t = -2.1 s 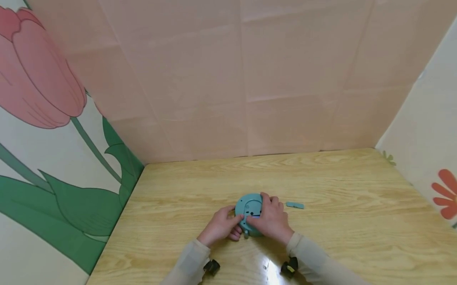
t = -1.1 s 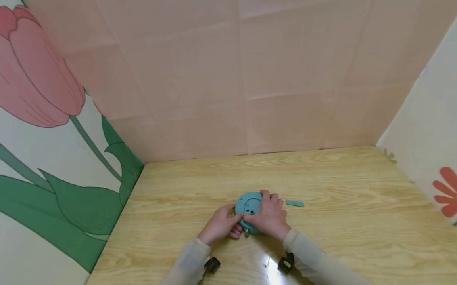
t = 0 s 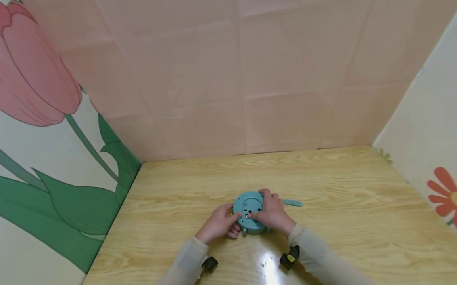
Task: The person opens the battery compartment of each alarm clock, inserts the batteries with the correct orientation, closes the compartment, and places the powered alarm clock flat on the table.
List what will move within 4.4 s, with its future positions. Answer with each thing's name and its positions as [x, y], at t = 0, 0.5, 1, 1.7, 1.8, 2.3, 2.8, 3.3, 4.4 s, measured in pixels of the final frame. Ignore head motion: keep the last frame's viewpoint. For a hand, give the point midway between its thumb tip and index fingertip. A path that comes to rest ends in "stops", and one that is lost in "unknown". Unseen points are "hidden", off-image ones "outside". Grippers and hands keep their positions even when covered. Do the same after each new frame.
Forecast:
teal battery cover: [293, 203] [293, 203] [293, 203] [293, 203] [293, 203] [293, 203] [292, 203] [293, 205] [270, 211]
right hand: [263, 204] [266, 203] [266, 203] [268, 204] [267, 204] [274, 203] [299, 207] [303, 209] [282, 212]

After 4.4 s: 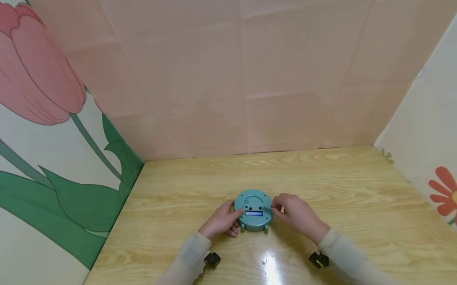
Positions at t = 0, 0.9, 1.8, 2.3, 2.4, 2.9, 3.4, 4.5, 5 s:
teal battery cover: [270, 209] [251, 212] [251, 213] [251, 212] [251, 212] [251, 212] [251, 212] [254, 214] [254, 214]
right hand: [281, 210] [263, 217] [263, 216] [263, 215] [264, 215] [264, 215] [263, 215] [281, 204] [278, 204]

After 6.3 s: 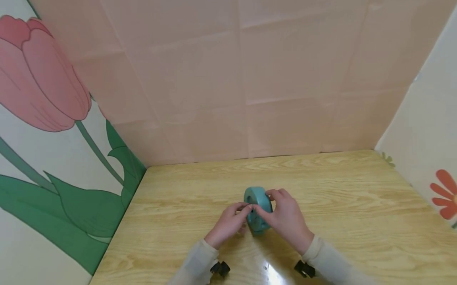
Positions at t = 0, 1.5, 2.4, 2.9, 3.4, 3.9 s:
teal round alarm clock: [258, 209] [248, 209] [254, 213] stops
left hand: [260, 205] [242, 195] [247, 202] [246, 205] stops
right hand: [269, 202] [270, 209] [279, 212] stops

